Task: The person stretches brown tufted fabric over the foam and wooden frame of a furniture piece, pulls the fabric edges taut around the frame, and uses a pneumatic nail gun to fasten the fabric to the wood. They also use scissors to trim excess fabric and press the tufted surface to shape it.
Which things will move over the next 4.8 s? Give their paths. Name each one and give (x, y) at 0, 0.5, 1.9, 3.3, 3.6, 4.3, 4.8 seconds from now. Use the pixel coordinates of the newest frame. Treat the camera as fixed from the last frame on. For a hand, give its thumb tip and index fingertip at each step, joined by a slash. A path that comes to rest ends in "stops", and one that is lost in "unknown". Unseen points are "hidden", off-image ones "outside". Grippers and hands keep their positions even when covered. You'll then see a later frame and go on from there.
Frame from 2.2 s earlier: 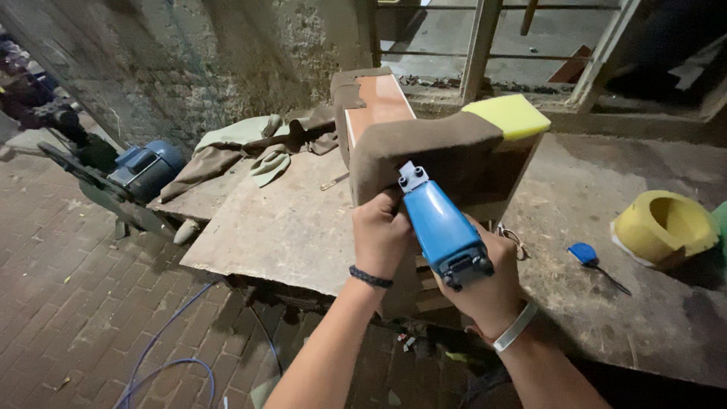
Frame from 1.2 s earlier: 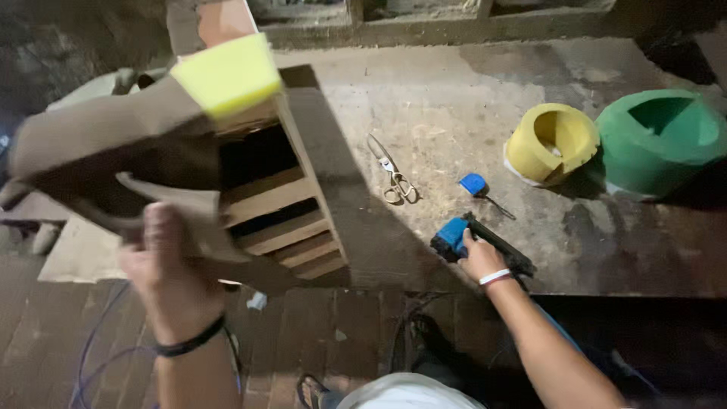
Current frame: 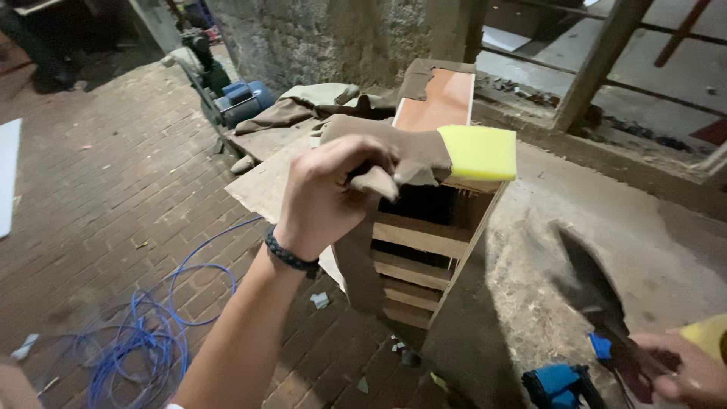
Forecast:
wooden furniture piece with brown tufted fabric: (420, 199) (426, 188) (431, 190) (431, 213) (442, 217) (434, 205) (398, 205)
large brass-handled scissors: (608, 312) (481, 213) (430, 197) (460, 365) (471, 408) outside outside
left hand: (379, 178)/(386, 162) (382, 218)/(382, 211) (382, 235)/(373, 234) (335, 210)/(328, 173) (396, 150)/(399, 135) (349, 208)/(331, 153) outside
right hand: (628, 366)/(623, 366) (573, 238)/(577, 266) (499, 234)/(530, 247) outside outside outside outside

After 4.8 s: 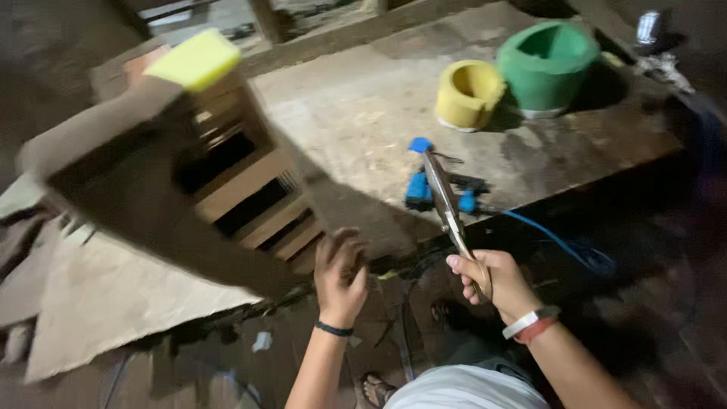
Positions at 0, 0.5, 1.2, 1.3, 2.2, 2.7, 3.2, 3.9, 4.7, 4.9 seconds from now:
blue pneumatic nail gun: (443, 193) (438, 193) (435, 194) (430, 179) (580, 112) (574, 130) (583, 116) (538, 97) (504, 97) (498, 104)
large brass-handled scissors: (452, 222) (502, 176) (504, 162) stops
strip of metal staples: hidden hidden hidden hidden hidden hidden (528, 101) (498, 89) (486, 98) hidden
left hand: (359, 256)/(362, 240) (427, 216)/(414, 204) (394, 204)/(390, 208) (394, 192)/(397, 194) (513, 114)/(504, 119) (532, 102)/(534, 101) (521, 101)/(516, 102) (497, 92)/(491, 89) (471, 126)/(466, 110) (435, 140)/(443, 138)
right hand: (455, 260)/(464, 276) (508, 201)/(522, 199) (427, 220)/(420, 191) (432, 200)/(433, 177) (604, 105)/(581, 111) (597, 121)/(572, 131) (604, 109)/(585, 117) (556, 90)/(532, 99) (520, 97)/(498, 112) (519, 97)/(494, 107)

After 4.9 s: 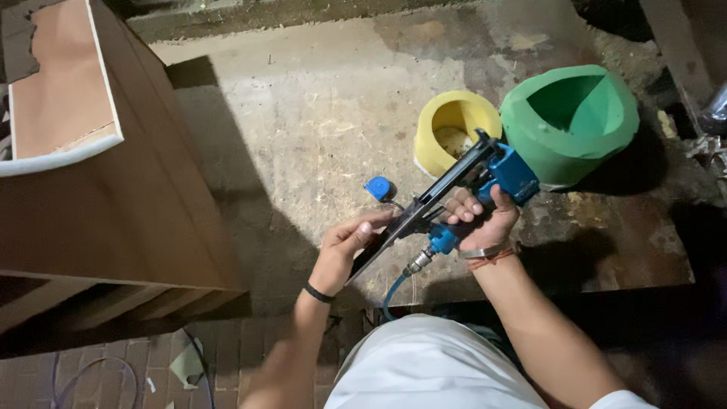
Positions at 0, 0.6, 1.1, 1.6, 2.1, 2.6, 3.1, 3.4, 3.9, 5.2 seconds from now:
wooden furniture piece with brown tufted fabric: (108, 182) (108, 182) (108, 182) (108, 182) (163, 131) (161, 133) (139, 170) (180, 181) (159, 203) (114, 222)
blue pneumatic nail gun: (466, 199) (431, 187) (349, 214) (366, 222) (300, 288) stops
left hand: (371, 223)/(388, 216) (392, 188)/(420, 206) (326, 257)/(323, 252) (219, 361)/(227, 348) (139, 320)/(165, 297) (28, 265)/(105, 228) outside/(43, 273) (155, 297)/(173, 279) (158, 290)/(173, 288) (179, 236)/(181, 199)
right hand: (502, 188)/(471, 187) (442, 169)/(415, 177) (343, 219)/(337, 214) (339, 230)/(336, 207) outside outside (137, 233)/(107, 177) (319, 242)/(328, 220) (296, 249)/(305, 238) (236, 290)/(248, 270)

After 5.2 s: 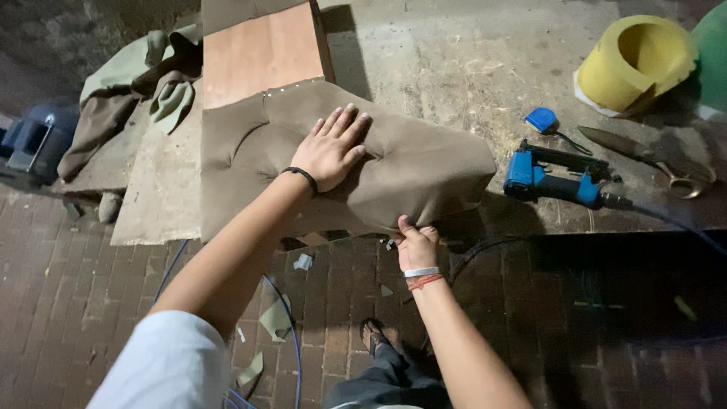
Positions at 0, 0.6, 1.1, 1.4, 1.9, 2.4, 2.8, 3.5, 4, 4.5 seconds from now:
blue pneumatic nail gun: (557, 177) (557, 177) (557, 177) (557, 177) (557, 177) (557, 177) (557, 177) (550, 178) (470, 255) (428, 253)
left hand: (365, 150)/(364, 116) (387, 182)/(397, 146) (371, 202)/(422, 177) (400, 212)/(418, 199) (357, 207)/(376, 191) (399, 228)/(413, 171) (404, 213)/(400, 144) (401, 197)/(392, 138) (397, 189)/(398, 142) (388, 178)/(398, 141)
right hand: (401, 213)/(408, 197) (398, 208)/(398, 201) (404, 222)/(398, 204) (406, 225)/(416, 212) (421, 256)/(437, 248) (413, 237)/(417, 230) (415, 222)/(411, 216) (526, 196)/(565, 145) (494, 275)/(484, 233) (453, 244)/(437, 225)

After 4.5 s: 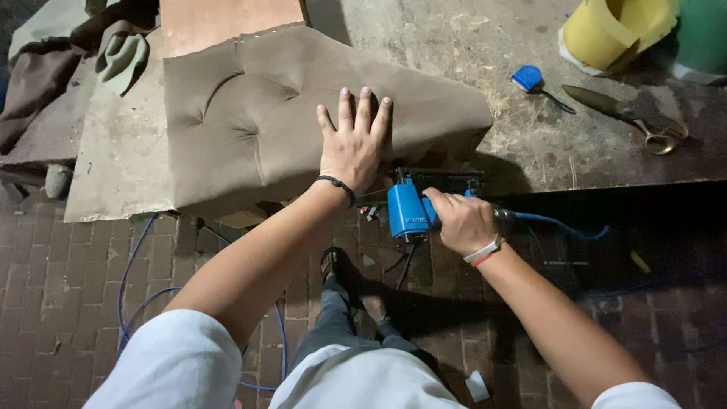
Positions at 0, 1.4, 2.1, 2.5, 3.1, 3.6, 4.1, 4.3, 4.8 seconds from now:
blue pneumatic nail gun: (435, 207) (533, 172) (454, 203) (443, 205) (459, 201) (467, 224) (481, 198) (475, 203) (408, 149)
left hand: (375, 139)/(386, 96) (442, 140)/(463, 100) (424, 150)/(463, 107) (421, 165)/(461, 106) (428, 132)/(456, 99) (425, 109)/(454, 83) (340, 130)/(335, 91) (331, 128)/(323, 93) (312, 112)/(319, 104)
right hand: (443, 206)/(427, 186) (508, 192)/(517, 151) (466, 198)/(450, 190) (449, 192)/(443, 197) (453, 186)/(444, 194) (442, 226)/(446, 216) (463, 218)/(479, 181) (464, 219)/(478, 187) (416, 178)/(408, 124)

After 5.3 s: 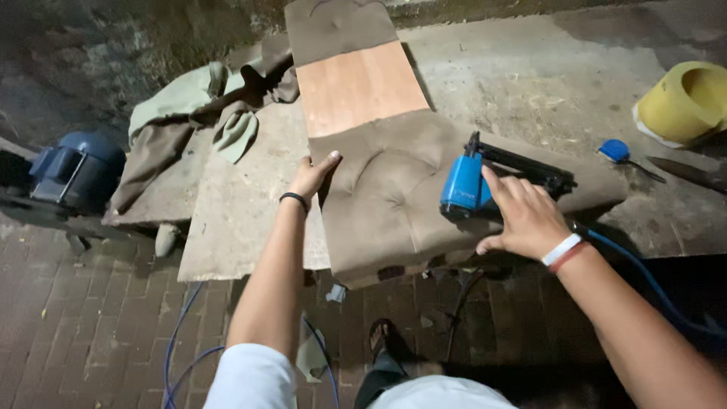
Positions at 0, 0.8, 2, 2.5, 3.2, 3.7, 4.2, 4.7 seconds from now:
wooden furniture piece with brown tufted fabric: (392, 153) (337, 232) (232, 225) (240, 212) stops
blue pneumatic nail gun: (500, 182) (482, 198) (447, 164) (444, 167) (444, 167) (414, 174) (380, 193) (387, 217)
left hand: (337, 150)/(314, 151) (264, 281)/(270, 276) (325, 186)/(297, 163) (317, 180)/(290, 156) (325, 186)/(324, 169) (322, 188)/(321, 171) (330, 188)/(314, 150) (321, 179)/(301, 146)
right hand: (483, 242)/(485, 167) (499, 227)/(458, 192) (426, 186)/(425, 161) (328, 157)/(325, 166) (375, 181)/(376, 170) (397, 192)/(400, 186) (360, 207)/(366, 212) (369, 231)/(373, 234)

